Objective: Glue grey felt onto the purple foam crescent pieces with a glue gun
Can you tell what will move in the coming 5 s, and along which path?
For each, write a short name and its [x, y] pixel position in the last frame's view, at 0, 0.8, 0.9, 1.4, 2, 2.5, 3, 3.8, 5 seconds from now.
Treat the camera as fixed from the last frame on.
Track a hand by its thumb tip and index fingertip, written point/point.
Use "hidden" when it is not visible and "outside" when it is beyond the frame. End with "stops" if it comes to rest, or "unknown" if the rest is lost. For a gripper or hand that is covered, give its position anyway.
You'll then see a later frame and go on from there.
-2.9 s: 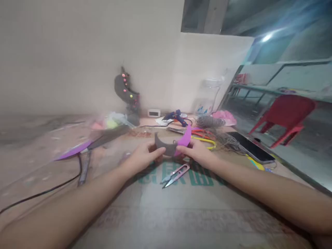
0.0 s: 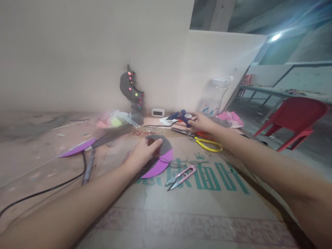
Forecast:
blue glue gun: [179, 116] [198, 125] [196, 135] [195, 154] stops
right hand: [188, 123]/[188, 116] [190, 135]/[190, 134] [190, 146]/[192, 147] [189, 162]/[193, 160] [188, 162]/[194, 162] [188, 162]/[195, 161] [187, 162]/[195, 162] [189, 158]/[197, 158] [188, 162]/[192, 160]

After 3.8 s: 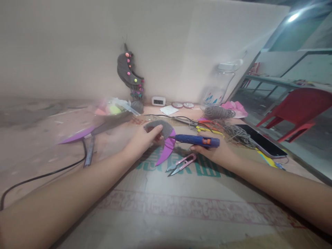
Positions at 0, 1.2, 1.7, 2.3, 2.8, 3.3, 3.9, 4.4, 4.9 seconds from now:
blue glue gun: [198, 141] [197, 143] [197, 142] [198, 142] [200, 140] [201, 137] [200, 132] [190, 97] [181, 104]
right hand: [190, 147]/[199, 147] [189, 150]/[193, 148] [189, 149]/[196, 148] [190, 148]/[200, 147] [191, 145]/[199, 145] [193, 143]/[196, 137] [194, 137]/[196, 134] [188, 104]/[189, 102] [182, 108]/[184, 108]

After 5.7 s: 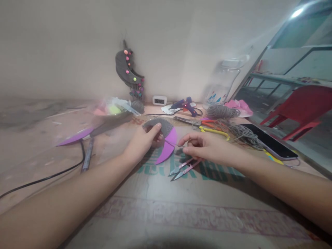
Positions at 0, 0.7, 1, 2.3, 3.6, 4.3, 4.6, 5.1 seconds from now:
purple foam crescent partly covered in grey: [170, 135] [173, 141] [174, 143] [174, 141] [178, 145] [175, 137] [176, 136] [173, 136]
grey yarn strand: [178, 146] [184, 136] [184, 135] [188, 135] [186, 140] [184, 135] [185, 137] [190, 136]
left hand: [162, 125]/[160, 133] [167, 130]/[166, 138] [168, 131]/[166, 141] [168, 131]/[167, 139] [173, 136]/[170, 143] [168, 128]/[164, 138] stops
right hand: [182, 151]/[181, 148] [187, 135]/[187, 137] [188, 135]/[187, 137] [194, 129]/[191, 123] [183, 140]/[183, 144] stops

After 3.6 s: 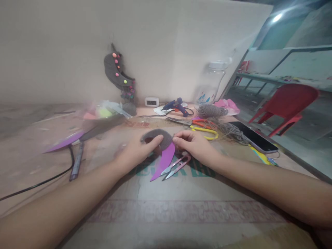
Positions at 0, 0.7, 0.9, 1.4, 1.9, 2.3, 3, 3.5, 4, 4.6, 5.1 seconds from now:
purple foam crescent partly covered in grey: [168, 145] [165, 137] [166, 137] [164, 137] [164, 134] [165, 137] [167, 139] [171, 130] [167, 136] [149, 123] [146, 120]
grey yarn strand: [175, 140] [173, 135] [174, 137] [176, 136] [176, 136] [176, 136] [176, 133] [175, 136] [174, 138] [173, 140] [166, 142]
left hand: [163, 137]/[160, 144] [158, 129]/[155, 139] [159, 130]/[156, 138] [158, 130]/[154, 139] [157, 129]/[154, 139] [159, 131]/[157, 142] [160, 132]/[157, 143] [160, 132]/[157, 139] [160, 131]/[161, 141] [144, 121]/[147, 126] [139, 121]/[142, 126]

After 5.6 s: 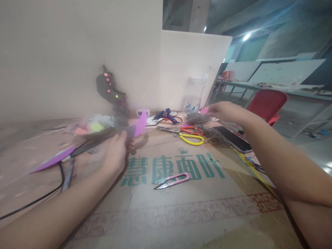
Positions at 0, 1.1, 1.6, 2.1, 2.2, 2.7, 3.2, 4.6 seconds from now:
purple foam crescent partly covered in grey: [133, 131] [137, 132] [138, 133] stops
grey yarn ball: [196, 118] [189, 118] stops
grey yarn strand: [161, 131] [164, 179] stops
left hand: [128, 132]/[130, 135] [132, 133]/[134, 137] [133, 134]/[135, 138] [134, 133]/[136, 139] stops
right hand: [207, 115]/[209, 116] [196, 117]/[191, 116] [192, 126]/[194, 127] [200, 112]/[194, 110] [198, 114]/[194, 112] [193, 120]/[198, 121] [192, 127]/[193, 127] [197, 115]/[197, 117]

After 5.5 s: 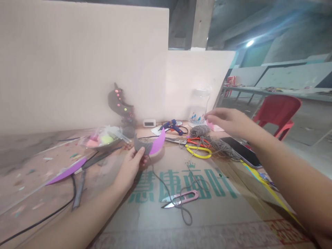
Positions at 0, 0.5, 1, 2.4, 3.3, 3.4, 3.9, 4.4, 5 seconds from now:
purple foam crescent partly covered in grey: [150, 149] [150, 149] [153, 149] [153, 151] [155, 154] stops
blue glue gun: [172, 126] [170, 125] [168, 114] [185, 122] [182, 161] [183, 160] [182, 160] [180, 163] [181, 163]
left hand: [147, 147]/[146, 152] [147, 148]/[148, 151] [149, 148]/[149, 150] [149, 149]/[148, 155] [149, 151]/[148, 157] stops

